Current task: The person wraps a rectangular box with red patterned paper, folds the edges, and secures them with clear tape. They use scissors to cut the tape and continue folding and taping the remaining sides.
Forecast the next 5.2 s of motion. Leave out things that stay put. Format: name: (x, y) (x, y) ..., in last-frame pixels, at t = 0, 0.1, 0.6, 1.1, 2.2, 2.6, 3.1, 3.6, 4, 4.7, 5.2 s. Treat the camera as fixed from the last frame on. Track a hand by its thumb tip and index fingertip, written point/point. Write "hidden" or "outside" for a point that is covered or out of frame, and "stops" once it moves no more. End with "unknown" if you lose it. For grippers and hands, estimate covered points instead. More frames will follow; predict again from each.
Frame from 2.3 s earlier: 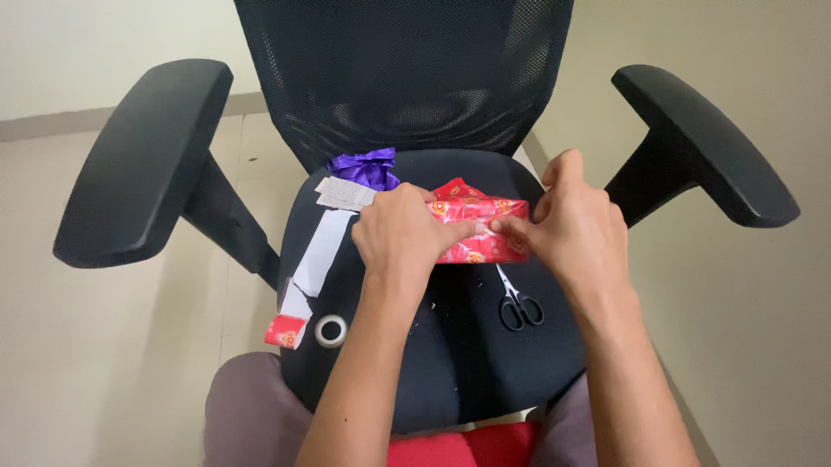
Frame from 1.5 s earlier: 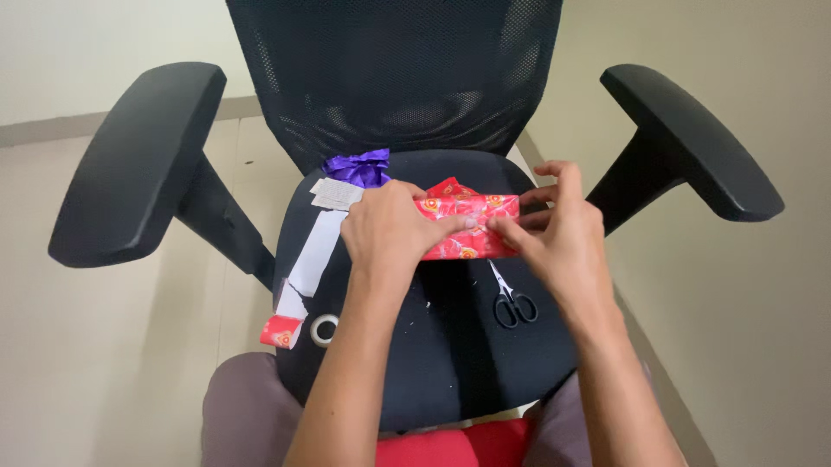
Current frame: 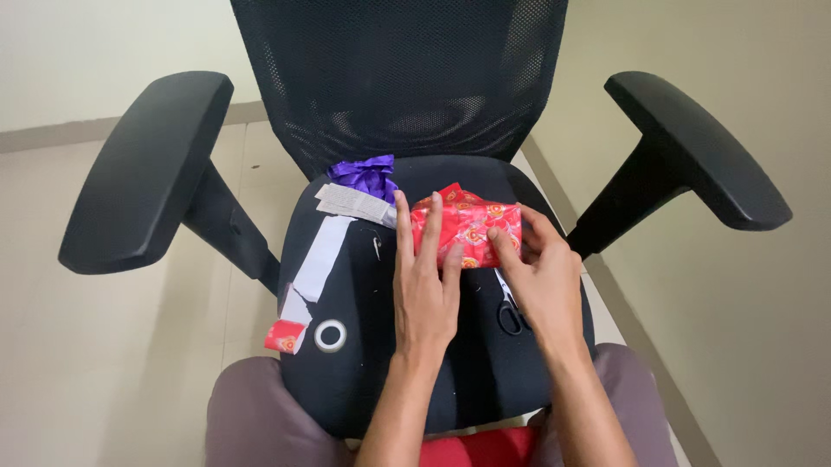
box wrapped in red patterned paper: (466, 231) (466, 230) (465, 243) (453, 258) stops
roll of clear tape: (330, 336) (330, 336) (330, 336) (330, 336) (332, 337) (333, 338) (411, 288) (423, 287) (426, 295) (429, 296) (443, 293)
left hand: (451, 241)/(432, 193) (438, 241)/(432, 194) (432, 268)/(384, 238) (431, 317)/(406, 287) (377, 340)/(364, 309) (331, 349)/(333, 337) (417, 297)/(420, 286) (422, 292)/(443, 284) (426, 298)/(444, 290) (422, 297)/(443, 300) (440, 298)/(455, 311)
right hand: (494, 230)/(516, 207) (495, 230)/(515, 208) (499, 263)/(522, 231) (472, 318)/(501, 283) (446, 322)/(496, 290) (446, 324)/(498, 292) (444, 324)/(497, 292) (444, 326)/(497, 286) stops

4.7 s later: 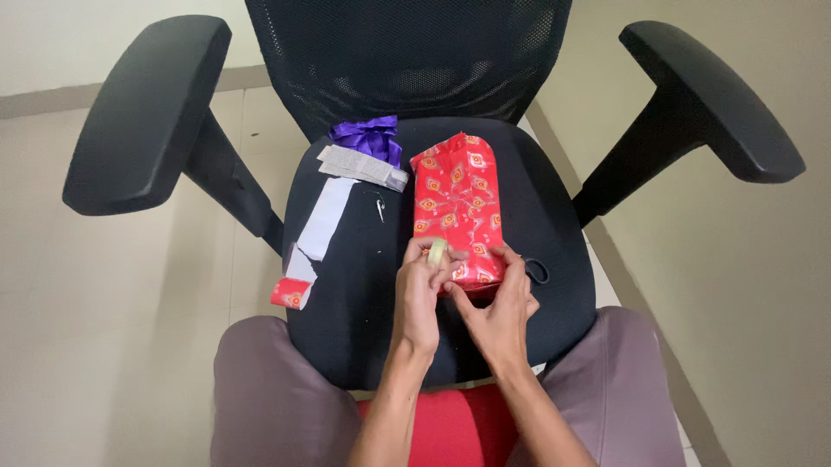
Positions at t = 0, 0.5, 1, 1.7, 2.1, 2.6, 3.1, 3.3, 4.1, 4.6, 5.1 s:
roll of clear tape: (436, 253) (450, 250) (452, 250) (476, 242) (480, 239) (484, 243) (480, 243) (482, 247) (473, 231) (462, 238) (478, 234)
left hand: (428, 257)/(449, 261) (446, 258)/(461, 271) (454, 262)/(476, 264) (482, 261)/(487, 237) (482, 265)/(487, 253) (462, 274)/(485, 245) (460, 266)/(481, 239) (463, 267)/(484, 243) (474, 247)/(472, 200) (465, 246)/(470, 211) (476, 243)/(479, 207)
right hand: (448, 290)/(497, 247) (452, 287)/(498, 246) (452, 289)/(499, 239) (493, 252)/(485, 229) (499, 248)/(489, 232) (508, 242)/(499, 244) (515, 239)/(476, 223) (512, 245)/(479, 231) (484, 259)/(475, 242) (464, 266)/(460, 242) (489, 254)/(472, 240)

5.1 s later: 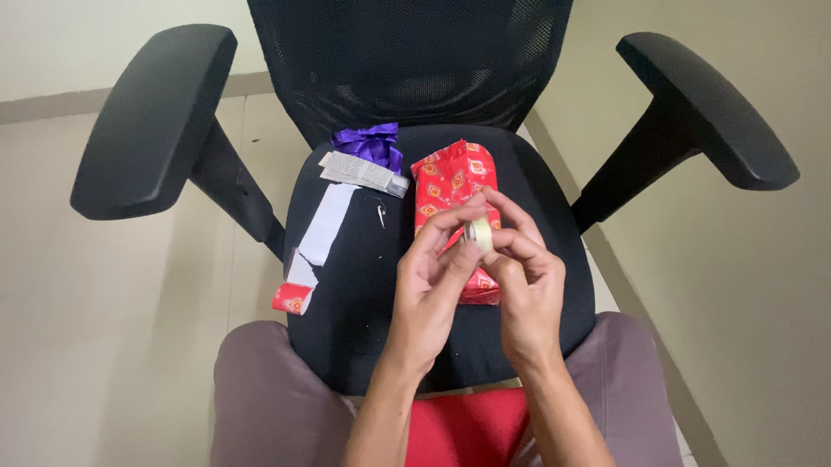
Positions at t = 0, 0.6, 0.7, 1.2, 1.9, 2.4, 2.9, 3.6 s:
roll of clear tape: (478, 237) (487, 243) (489, 246) (482, 238) (481, 232) (480, 242) (458, 259) (478, 239)
left hand: (476, 246)/(479, 211) (490, 267)/(455, 187) (490, 264)/(447, 180) (477, 253)/(433, 171) (473, 255)/(492, 214) (479, 256)/(501, 220) (459, 245)/(482, 232) (474, 251)/(498, 215)
right hand: (489, 257)/(472, 244) (515, 252)/(491, 266) (519, 242)/(492, 262) (501, 256)/(467, 250) (482, 264)/(464, 251) (471, 277)/(465, 250) (458, 298)/(453, 269) (465, 268)/(458, 243)

